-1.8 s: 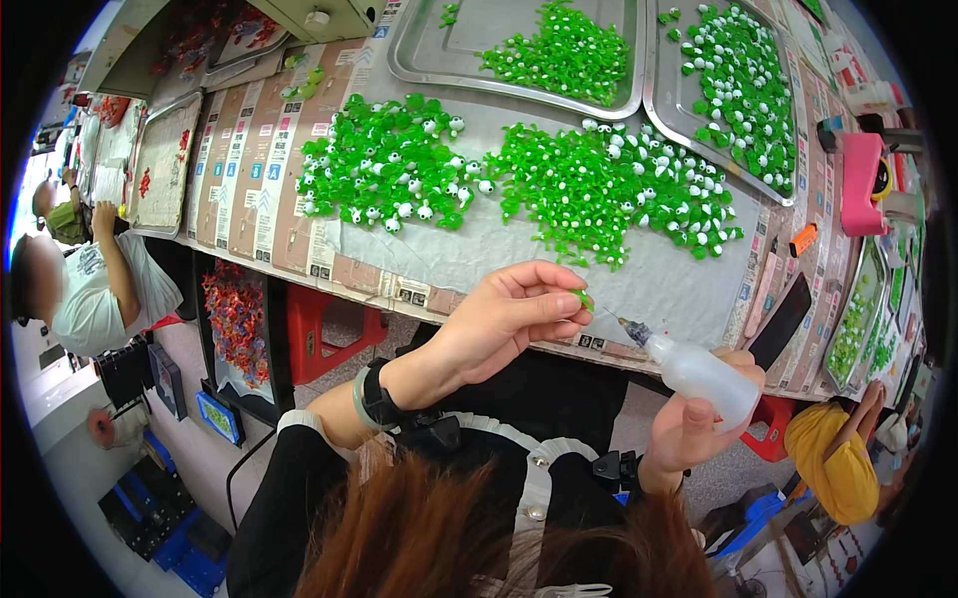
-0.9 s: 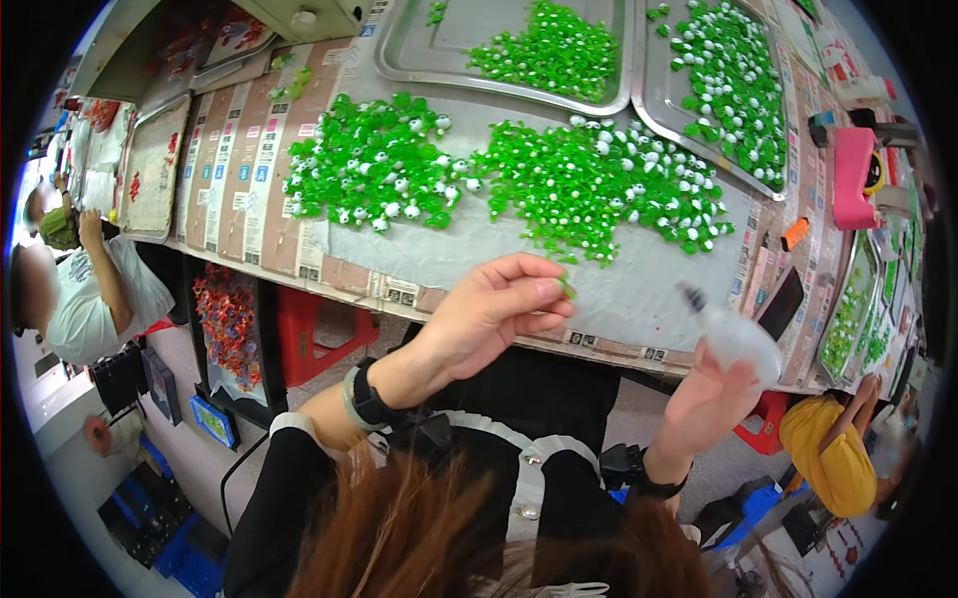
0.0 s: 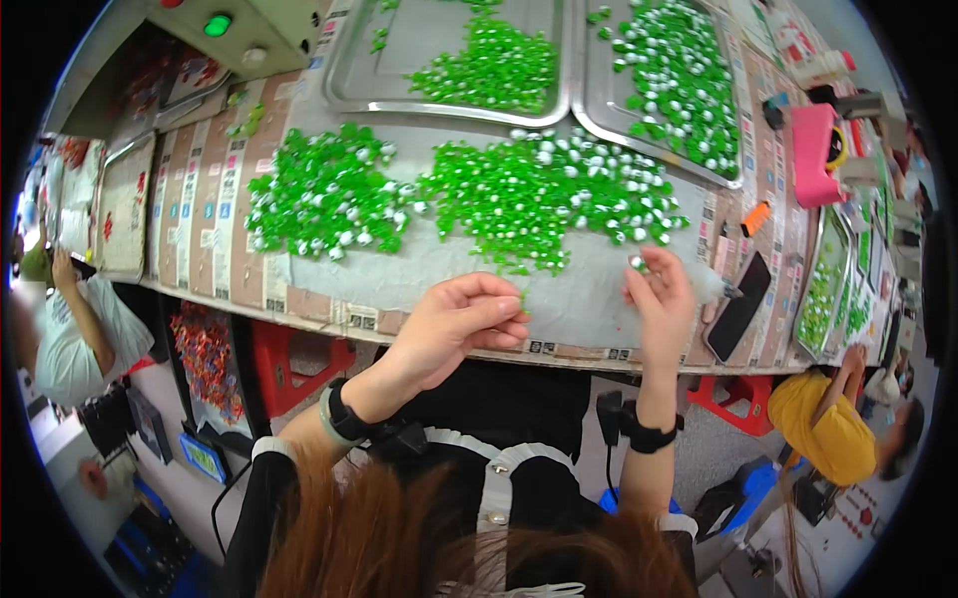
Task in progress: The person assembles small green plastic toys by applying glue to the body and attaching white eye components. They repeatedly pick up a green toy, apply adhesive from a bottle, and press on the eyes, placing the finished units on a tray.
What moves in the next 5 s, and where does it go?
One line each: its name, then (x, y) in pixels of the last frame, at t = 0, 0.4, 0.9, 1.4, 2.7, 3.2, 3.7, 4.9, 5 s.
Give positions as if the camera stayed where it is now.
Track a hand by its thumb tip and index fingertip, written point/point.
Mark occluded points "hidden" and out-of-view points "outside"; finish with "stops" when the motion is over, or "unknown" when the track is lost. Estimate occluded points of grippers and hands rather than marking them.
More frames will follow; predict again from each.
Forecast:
small green toy body: (521, 303) (534, 313) (538, 324) (546, 339) (548, 347) (553, 337) (554, 334) hidden hidden
green and white toy head with eyes: (638, 263) (575, 309) (552, 325) (562, 340) (563, 346) (571, 335) (569, 330) hidden hidden
left hand: (505, 300)/(513, 294) (518, 312)/(528, 299) (523, 329)/(532, 317) (544, 343)/(549, 326) (542, 360)/(550, 333) (546, 347)/(561, 327) (542, 342)/(549, 324) (439, 231)/(438, 220) (433, 230)/(432, 220)
right hand: (635, 273)/(639, 256) (597, 311)/(583, 291) (562, 334)/(563, 317) (569, 348)/(574, 344) (571, 347)/(577, 347) (585, 335)/(585, 331) (588, 319)/(578, 316) (695, 277)/(724, 267) (695, 276)/(719, 266)

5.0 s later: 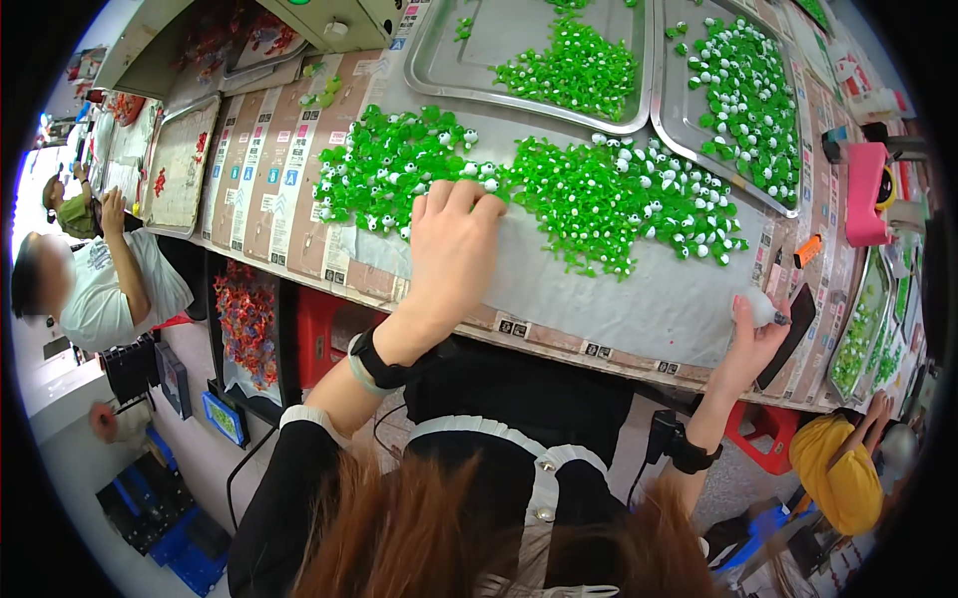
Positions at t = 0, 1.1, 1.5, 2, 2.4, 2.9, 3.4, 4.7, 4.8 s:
translucent glue bottle with needle tip: (757, 308) (660, 337) (681, 348) (683, 379) (688, 380) (686, 381) (680, 374) (753, 297) (753, 297)
small green toy body: hidden (581, 290) (583, 294) (589, 300) (590, 301) (589, 303) (592, 307) (592, 302) (598, 308)
left hand: (507, 223)/(507, 213) (572, 279)/(594, 276) (563, 287)/(580, 283) (566, 293)/(580, 296) (566, 294)/(581, 297) (570, 301)/(580, 289) (569, 300)/(582, 290) (577, 297)/(587, 294) (582, 302)/(592, 298)
right hand: (747, 302)/(770, 294) (649, 348)/(658, 298) (666, 370)/(701, 339) (648, 404)/(714, 375) (659, 402)/(718, 372) (670, 398)/(716, 373) (666, 395)/(712, 367) (657, 311)/(650, 287) (652, 323)/(643, 297)

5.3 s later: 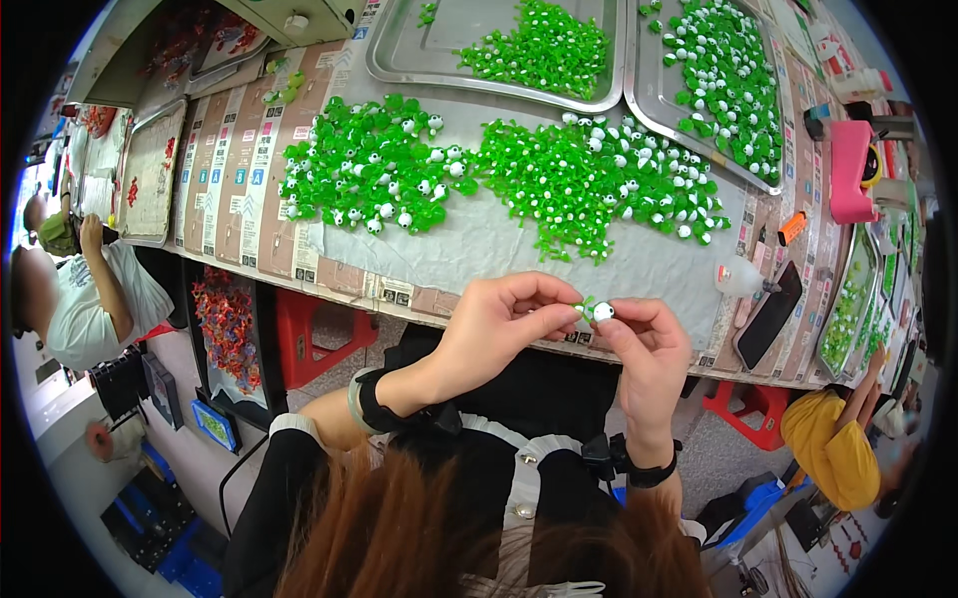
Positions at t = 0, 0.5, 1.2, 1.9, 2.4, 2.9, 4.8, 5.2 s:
small green toy body: (585, 309) (584, 334) (588, 335) (591, 325) (595, 330) (589, 315) (612, 365) (610, 372)
green and white toy head with eyes: (602, 311) (593, 330) (600, 333) (606, 327) (605, 330) (602, 317) (612, 346) (610, 354)
left hand: (565, 314)/(573, 299) (568, 337)/(572, 324) (576, 338)/(589, 319) (573, 337)/(586, 314) (572, 340)/(575, 323) (581, 322)/(578, 303) (590, 362)/(604, 335) (591, 371)/(602, 343)
right hand: (608, 325)/(612, 306) (600, 341)/(604, 329) (606, 344)/(611, 332) (613, 340)/(618, 318) (612, 341)/(615, 320) (618, 321)/(614, 312) (624, 350)/(622, 339) (622, 358)/(626, 352)

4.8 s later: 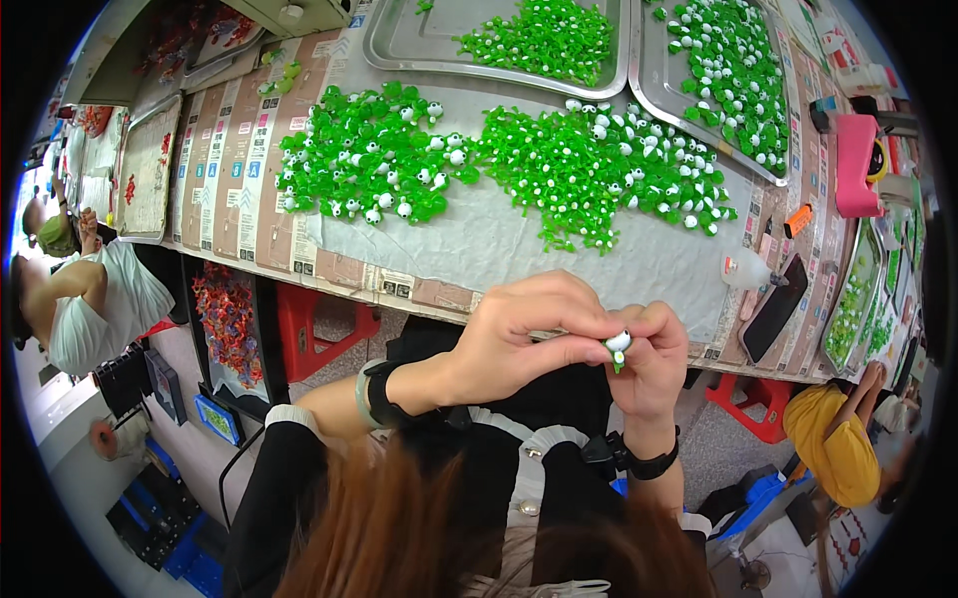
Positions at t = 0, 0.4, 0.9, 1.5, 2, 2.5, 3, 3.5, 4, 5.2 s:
translucent glue bottle with needle tip: (745, 269) (745, 269) (745, 269) (745, 269) (745, 269) (766, 262) (673, 318) (638, 310) (669, 312) (678, 364)
small green toy body: (618, 360) (616, 367) (613, 366) (605, 320) (440, 214) stops
green and white toy head with eyes: (618, 341) (617, 349) (613, 347) (600, 311) (446, 203) stops
small green toy body: hidden hidden hidden hidden hidden hidden (574, 270) (596, 302) (580, 287) (569, 276)
left hand: (595, 357)/(610, 329) (597, 366)/(608, 338) (594, 364)/(606, 337) (585, 325)/(600, 294) (546, 253)/(550, 239) (568, 245)/(575, 228) (542, 267)/(564, 251) (580, 307)/(595, 293) (559, 281)/(575, 273) (545, 275)/(556, 266)
right hand: (630, 344)/(628, 332) (628, 353)/(633, 346) (623, 351)/(628, 346) (613, 332)/(606, 290) (734, 298)/(771, 293) (747, 256)/(759, 248) (658, 331)/(684, 286) (646, 327)/(644, 275) (662, 333)/(677, 282) (671, 380)/(710, 348)

